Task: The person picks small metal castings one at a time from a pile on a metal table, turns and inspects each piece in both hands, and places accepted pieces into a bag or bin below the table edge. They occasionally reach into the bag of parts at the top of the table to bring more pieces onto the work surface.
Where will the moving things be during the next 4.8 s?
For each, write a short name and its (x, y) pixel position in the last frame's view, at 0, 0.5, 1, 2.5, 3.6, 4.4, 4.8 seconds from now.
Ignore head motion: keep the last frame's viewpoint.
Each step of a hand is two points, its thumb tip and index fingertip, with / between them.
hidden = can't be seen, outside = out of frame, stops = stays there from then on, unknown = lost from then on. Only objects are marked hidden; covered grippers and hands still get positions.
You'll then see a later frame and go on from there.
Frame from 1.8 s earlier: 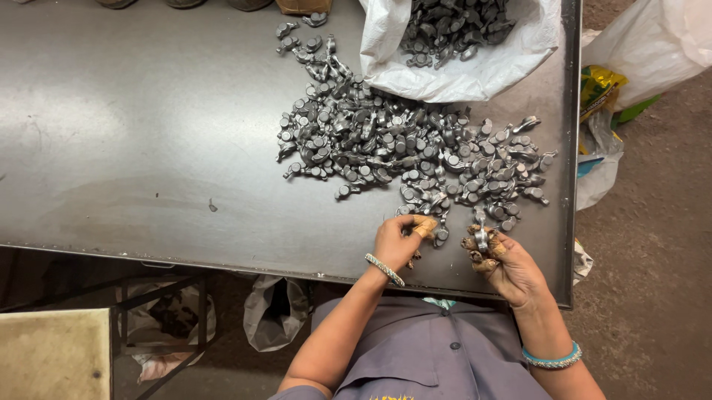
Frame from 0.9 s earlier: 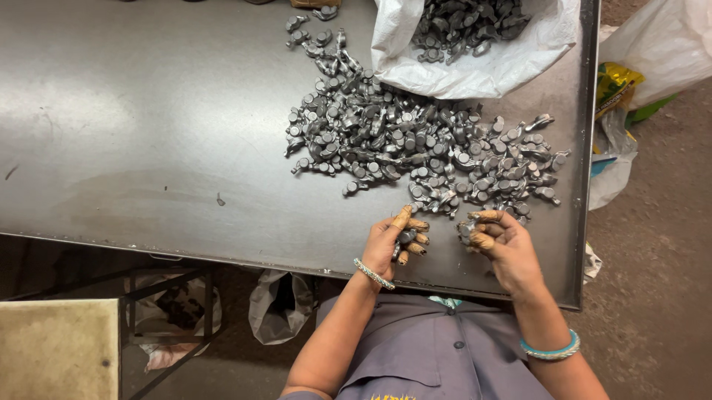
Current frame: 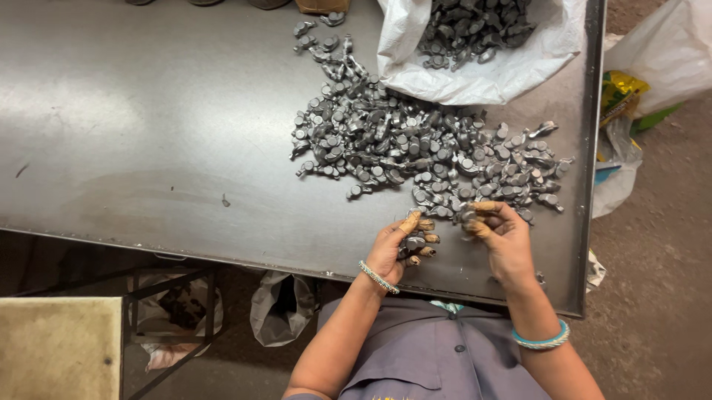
handful of metal castings: (413, 243) (428, 245) (413, 234) hidden (410, 247) (420, 248) (427, 249)
left hand: (411, 218)/(427, 224) (419, 218)/(440, 225) (410, 213)/(420, 208) (241, 294)/(242, 292) (415, 221)/(429, 221) (425, 224)/(440, 222) (424, 222)/(445, 229)
right hand: (469, 215)/(473, 199) (457, 224)/(452, 208) (455, 247)/(454, 230) (483, 235)/(479, 212) (446, 218)/(442, 190) (468, 243)/(460, 228) (457, 224)/(456, 198)

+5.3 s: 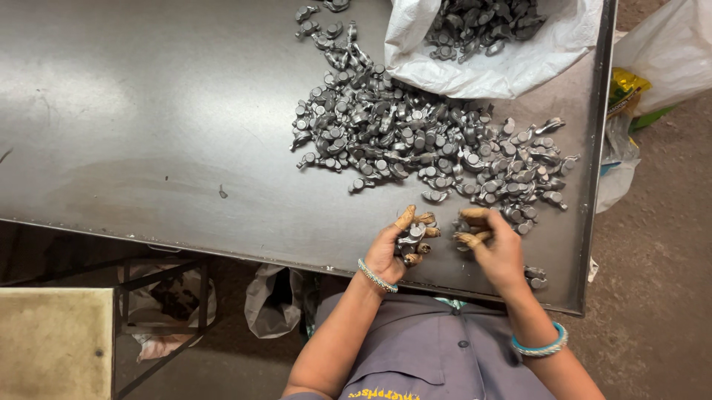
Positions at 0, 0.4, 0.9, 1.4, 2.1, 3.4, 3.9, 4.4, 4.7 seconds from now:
handful of metal castings: (412, 238) (411, 239) (425, 245) (400, 234) (400, 233) hidden hidden hidden hidden
small metal casting: hidden hidden hidden hidden (457, 228) (436, 232) (481, 227) (496, 232) hidden
left hand: (407, 211)/(428, 217) (407, 213)/(428, 219) (421, 221)/(439, 223) (390, 206)/(416, 211) (391, 206)/(415, 213) (352, 187)/(314, 123) (391, 214)/(362, 162) (437, 222)/(413, 187) (422, 216)/(439, 223)
right hand: (462, 235)/(466, 212) (473, 235)/(465, 213) (458, 235)/(450, 218) (443, 221)/(439, 199) (467, 234)/(465, 215) (433, 237)/(435, 216) (487, 221)/(469, 210) (511, 230)/(493, 219) (466, 222)/(457, 206)

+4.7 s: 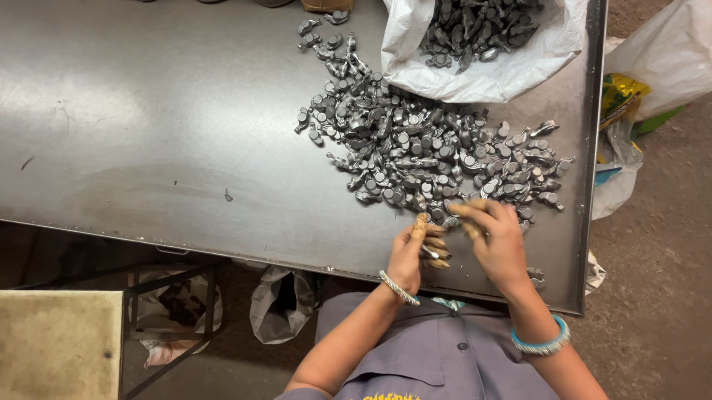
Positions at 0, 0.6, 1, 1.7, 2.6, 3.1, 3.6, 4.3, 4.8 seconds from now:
handful of metal castings: (427, 250) (423, 248) (412, 248) (409, 245) (428, 251) (388, 255) (253, 313) (253, 302) (411, 255)
small metal casting: hidden hidden hidden (445, 231) (464, 239) hidden hidden hidden hidden
small metal casting: hidden hidden hidden hidden hidden hidden (462, 223) (471, 237) hidden
left hand: (422, 220)/(439, 226) (425, 224)/(430, 228) (437, 254)/(432, 235) (413, 217)/(423, 226) (444, 239)/(444, 240) (404, 243)/(402, 245) (269, 294)/(264, 306) (265, 275)/(270, 280) (412, 221)/(429, 231)
right hand: (467, 225)/(457, 209) (463, 247)/(453, 220) (477, 243)/(478, 225) (443, 239)/(446, 217) (475, 237)/(464, 224) (453, 233)/(450, 214) (468, 230)/(468, 212) (483, 225)/(471, 229) (443, 227)/(446, 217)

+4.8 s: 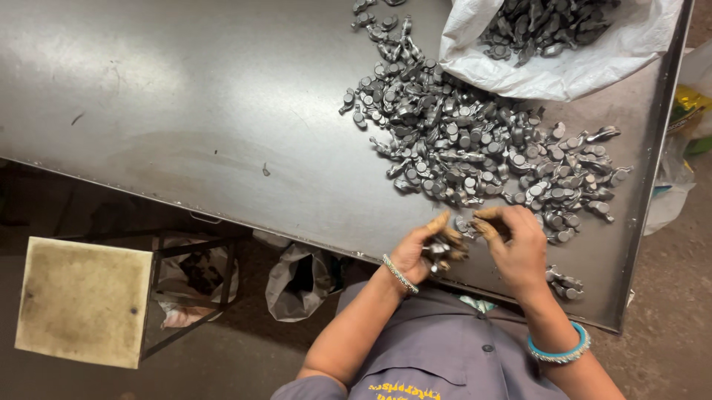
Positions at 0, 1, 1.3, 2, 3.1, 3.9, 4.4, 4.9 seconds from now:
handful of metal castings: (438, 251) (444, 238) (455, 259) (439, 245) (417, 232) (448, 252) (415, 235) (420, 237)
small metal casting: (466, 228) (519, 244) hidden hidden hidden hidden hidden hidden
left hand: (443, 216)/(459, 229) (470, 241)/(469, 220) (456, 226)/(473, 245) (439, 217)/(451, 226) (427, 212)/(427, 189) (446, 211)/(472, 231) (408, 201)/(432, 210) (417, 205)/(436, 215)
right hand: (475, 226)/(480, 216) (533, 233)/(512, 225) (487, 245)/(488, 227) (500, 242)/(505, 220) (491, 210)/(483, 198) (489, 228)/(482, 205) (480, 217)/(487, 207) (469, 232)/(476, 198)

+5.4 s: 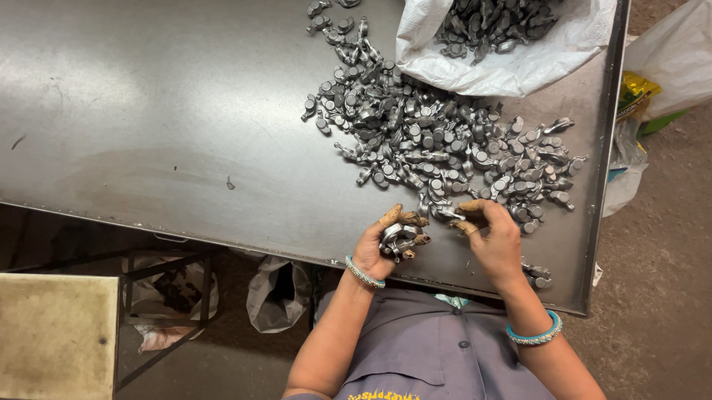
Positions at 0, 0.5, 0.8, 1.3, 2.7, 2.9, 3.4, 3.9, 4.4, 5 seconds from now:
handful of metal castings: (398, 238) (450, 164) hidden hidden hidden hidden hidden hidden hidden hidden
small metal casting: (447, 212) (459, 234) (462, 239) (455, 223) hidden hidden hidden hidden hidden hidden
small metal casting: hidden hidden hidden hidden (446, 225) (451, 229) (481, 232) (467, 227) (427, 210) hidden
left hand: (393, 208)/(413, 212) (440, 116)/(467, 132) (492, 18)/(491, 5) (441, 236)/(445, 204) (263, 299)/(259, 296) (259, 303)/(252, 292) (208, 222)/(191, 225) (427, 219)/(438, 219) (414, 205)/(417, 198) (267, 274)/(263, 287)
right hand: (462, 223)/(467, 206) (471, 242)/(475, 226) (474, 246)/(477, 229) (470, 231)/(479, 215) (442, 241)/(451, 223) (449, 242)/(461, 227) (489, 223)/(473, 217) (479, 222)/(460, 212) (432, 202)/(427, 184) (438, 161)/(431, 150)

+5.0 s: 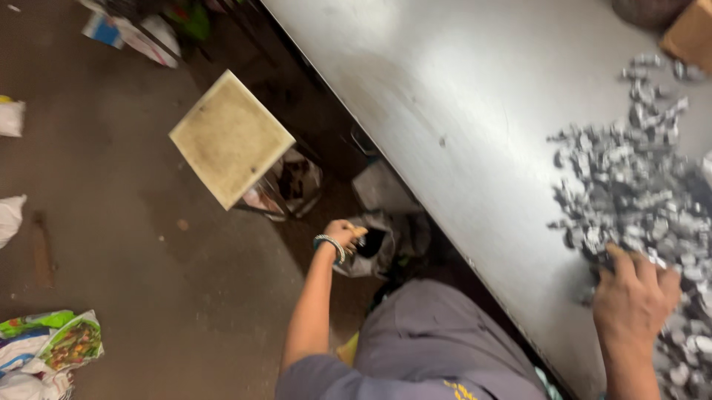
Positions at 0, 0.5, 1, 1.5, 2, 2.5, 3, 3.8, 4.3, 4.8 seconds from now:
small metal casting: hidden hidden (588, 341) (584, 358) hidden hidden hidden hidden hidden hidden
small metal casting: hidden hidden hidden hidden hidden (581, 359) (605, 378) hidden hidden hidden
small metal casting: hidden hidden hidden hidden hidden hidden hidden hidden (562, 339) (589, 354)
left hand: (374, 224)/(362, 230) (357, 212)/(343, 211) (521, 252)/(543, 204) (526, 279)/(542, 247) (539, 290)/(548, 303) (535, 339)/(537, 317) (556, 330)/(561, 327) (533, 298)/(536, 299) (380, 235)/(369, 225) (352, 234)/(338, 221)
right hand: (608, 271)/(612, 257) (597, 308)/(588, 280) (574, 343)/(617, 337) (580, 366)/(612, 361) (565, 341)/(572, 312) (577, 362)/(596, 354) (630, 379)/(610, 351) (556, 333)/(583, 327) (559, 346)/(567, 333) (608, 363)/(625, 360)

